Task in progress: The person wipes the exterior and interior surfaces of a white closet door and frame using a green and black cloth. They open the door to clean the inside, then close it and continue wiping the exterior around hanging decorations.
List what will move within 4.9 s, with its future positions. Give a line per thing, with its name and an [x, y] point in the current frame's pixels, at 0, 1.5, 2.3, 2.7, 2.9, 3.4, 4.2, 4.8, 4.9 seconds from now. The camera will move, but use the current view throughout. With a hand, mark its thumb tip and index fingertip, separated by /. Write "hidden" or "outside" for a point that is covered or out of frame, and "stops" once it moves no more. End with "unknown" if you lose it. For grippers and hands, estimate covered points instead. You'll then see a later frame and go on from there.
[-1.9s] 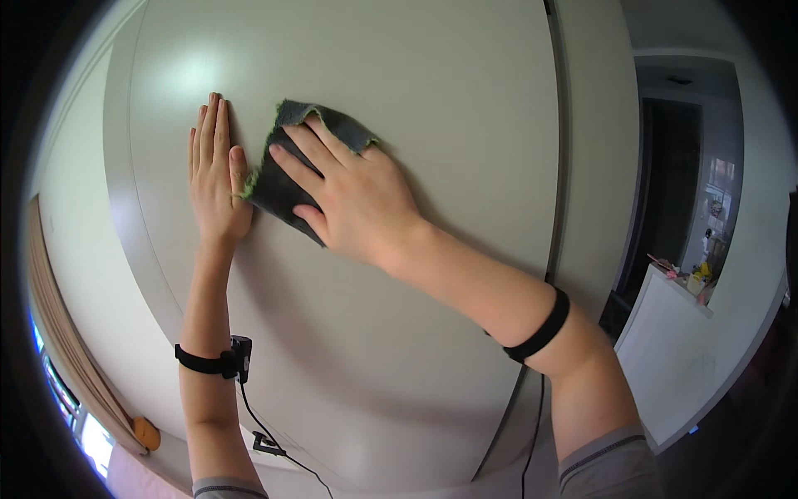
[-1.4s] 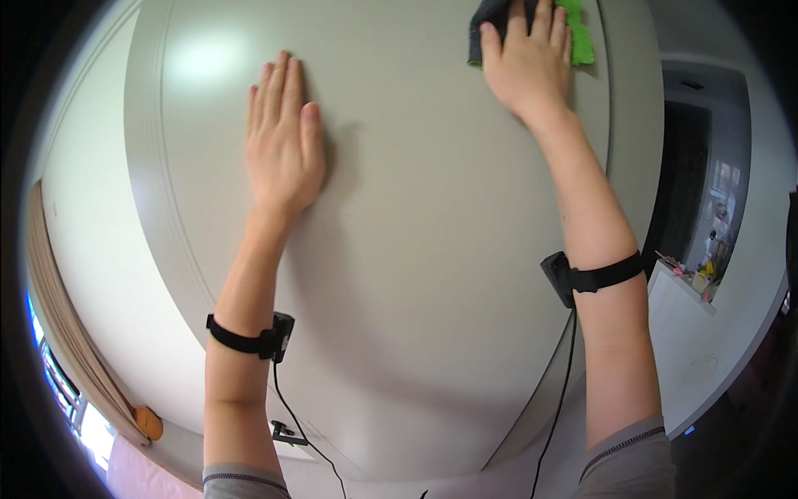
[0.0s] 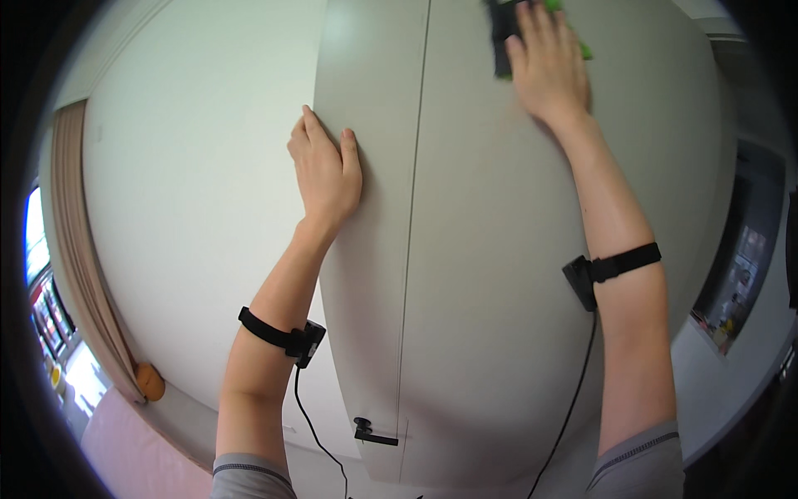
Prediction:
green and black cleaning cloth: [534, 32] [475, 64] [518, 91] [418, 92] [477, 64] [383, 312] [394, 368] [395, 369] [390, 390]
left hand: [345, 131]/[308, 109] [319, 161]/[365, 139] [364, 205]/[362, 171] [355, 197]/[351, 165] [363, 204]/[366, 180] [336, 199]/[368, 174] [332, 284]/[371, 269] [329, 289]/[367, 272] [333, 293]/[368, 277]
right hand: [512, 33]/[534, 4] [446, 72]/[462, 31] [495, 93]/[528, 72] [403, 110]/[404, 65] [452, 66]/[482, 39] [376, 333]/[354, 302] [384, 383]/[372, 358] [381, 379]/[378, 359] [381, 397]/[371, 382]

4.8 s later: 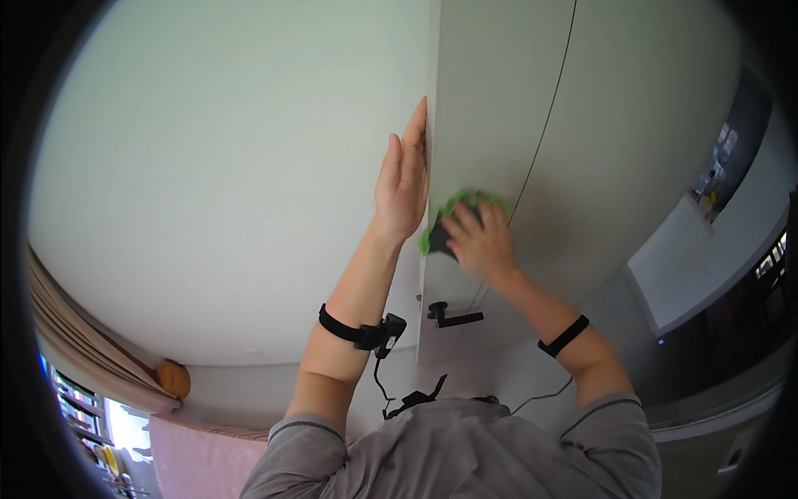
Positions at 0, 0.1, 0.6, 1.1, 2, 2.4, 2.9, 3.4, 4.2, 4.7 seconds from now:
green and black cleaning cloth: [463, 223] [457, 251] [453, 215] [499, 193] [625, 1] outside hidden hidden hidden hidden
left hand: [390, 132]/[429, 101] [393, 139]/[428, 108] [396, 215]/[430, 202] [403, 214]/[429, 198] [466, 71]/[418, 16] outside outside outside unknown
right hand: [447, 241]/[440, 216] [447, 263]/[434, 248] [440, 235]/[433, 207] [488, 211]/[482, 178] outside unknown

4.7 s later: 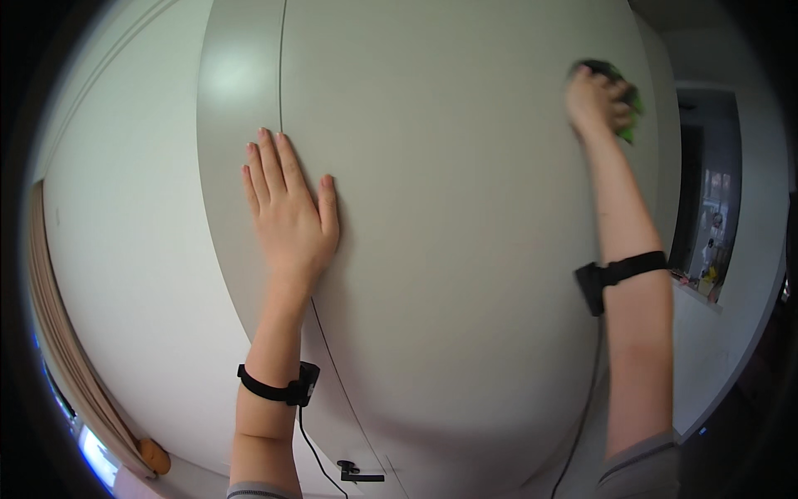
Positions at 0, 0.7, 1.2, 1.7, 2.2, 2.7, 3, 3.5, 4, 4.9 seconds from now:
green and black cleaning cloth: [606, 99] [343, 214] [382, 163] [518, 54] [407, 311] [418, 98] [383, 243] [409, 159] [522, 62] [548, 76]
left hand: [318, 176]/[278, 135] [285, 206]/[276, 147] [303, 204]/[293, 147] [319, 197]/[306, 149] [315, 185]/[300, 148] [325, 206]/[297, 168] [321, 201]/[294, 161] [323, 201]/[294, 161] unknown
right hand: [586, 67]/[609, 72] [354, 244]/[322, 216] [377, 205]/[353, 166] [489, 48]/[507, 19] [428, 338]/[390, 328] [397, 130]/[392, 88] [390, 279]/[359, 246] [403, 207]/[387, 165] [512, 47]/[529, 37] [512, 102]/[529, 77]

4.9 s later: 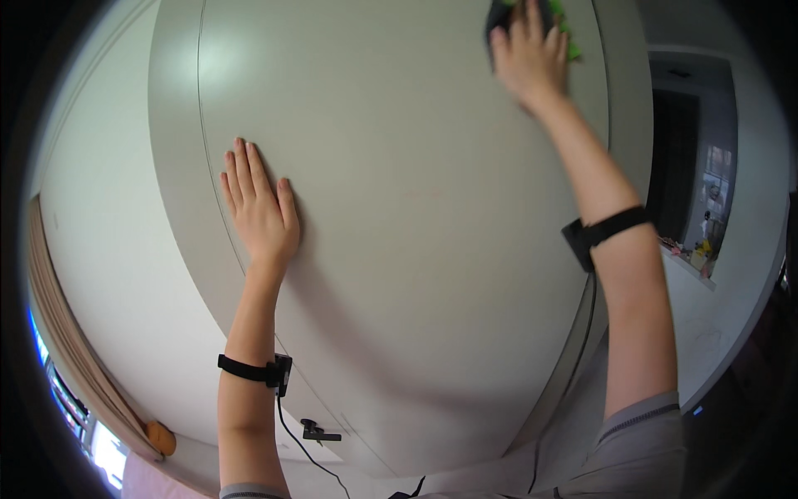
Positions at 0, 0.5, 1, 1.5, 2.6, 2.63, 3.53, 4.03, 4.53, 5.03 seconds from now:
green and black cleaning cloth: [529, 31] [437, 174] [443, 147] [535, 51] outside outside [553, 275] [558, 327] [570, 221] [531, 358]
left hand: [279, 178]/[249, 142] [353, 164]/[327, 118] [347, 164]/[321, 120] [348, 164]/[322, 120] [476, 45]/outside [475, 42]/outside [441, 132]/[431, 58] [424, 329]/[402, 286] [423, 326]/[398, 284] [420, 325]/[394, 282]
right hand: [489, 60]/[508, 33] [439, 217]/[412, 181] [424, 197]/[411, 143] [507, 61]/[511, 19] outside outside [518, 302]/[541, 252] [529, 338]/[560, 305] [532, 247]/[566, 197] [498, 373]/[513, 343]

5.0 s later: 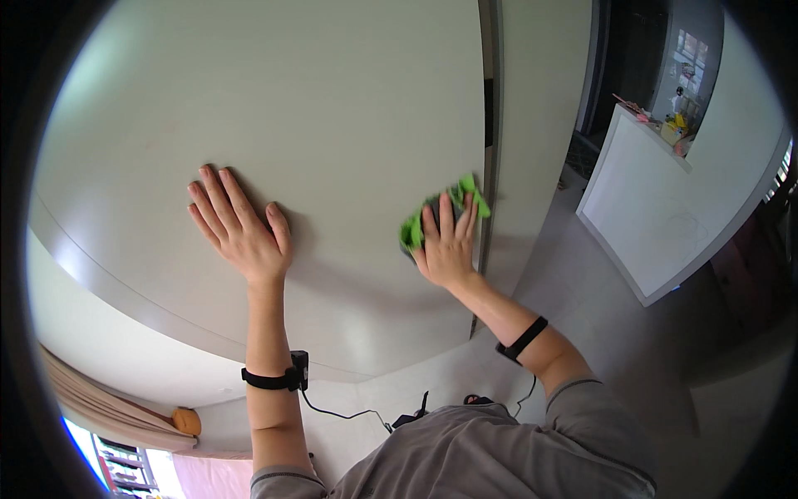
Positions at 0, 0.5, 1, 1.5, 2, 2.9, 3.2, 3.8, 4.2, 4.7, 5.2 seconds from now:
green and black cleaning cloth: [444, 220] [451, 207] [425, 161] [415, 258] [377, 79] [335, 214] [349, 253] [339, 280] outside [319, 283] [257, 138]
left hand: [265, 201]/[222, 166] [259, 203]/[213, 170] [265, 197]/[220, 163] [275, 193]/[229, 159] [277, 198]/[244, 159] [264, 245]/[233, 217] [267, 242]/[239, 211] [241, 259]/[206, 239] [246, 257]/[212, 237] [243, 268]/[218, 237] [233, 262]/[201, 240]
right hand: [409, 240]/[417, 202] [414, 226]/[433, 189] [390, 194]/[407, 147] [390, 275]/[390, 243] [343, 123]/[357, 62] [341, 240]/[306, 222] [362, 258]/[328, 261] [346, 273]/[310, 276] outside [330, 279]/[302, 279] [261, 183]/[232, 154]

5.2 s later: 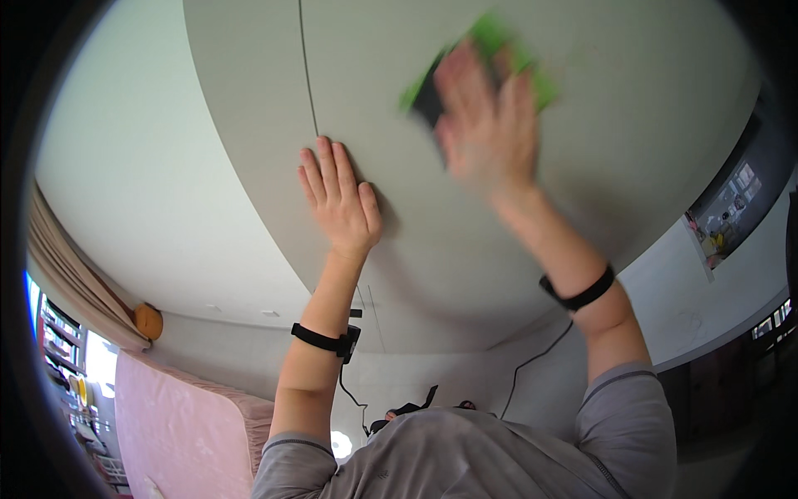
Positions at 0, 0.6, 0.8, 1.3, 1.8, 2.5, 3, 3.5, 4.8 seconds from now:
green and black cleaning cloth: [478, 86] [551, 9] [408, 110] [477, 50] [470, 242] [467, 241] [566, 241] [520, 263] [531, 292]
left hand: [362, 184]/[334, 143] [370, 192]/[356, 146] [364, 194]/[356, 148] [332, 182]/[289, 156] [410, 157]/[398, 114] [452, 147]/[471, 110] [446, 234]/[445, 208] [457, 240]/[455, 209] [460, 292]/[509, 263]
right hand: [447, 125]/[445, 82] outside [395, 146]/[381, 101] [451, 74]/[453, 28] [468, 247]/[441, 235] [462, 248]/[442, 231] [538, 242]/[552, 232] [527, 251]/[527, 270] [524, 286]/[541, 283]

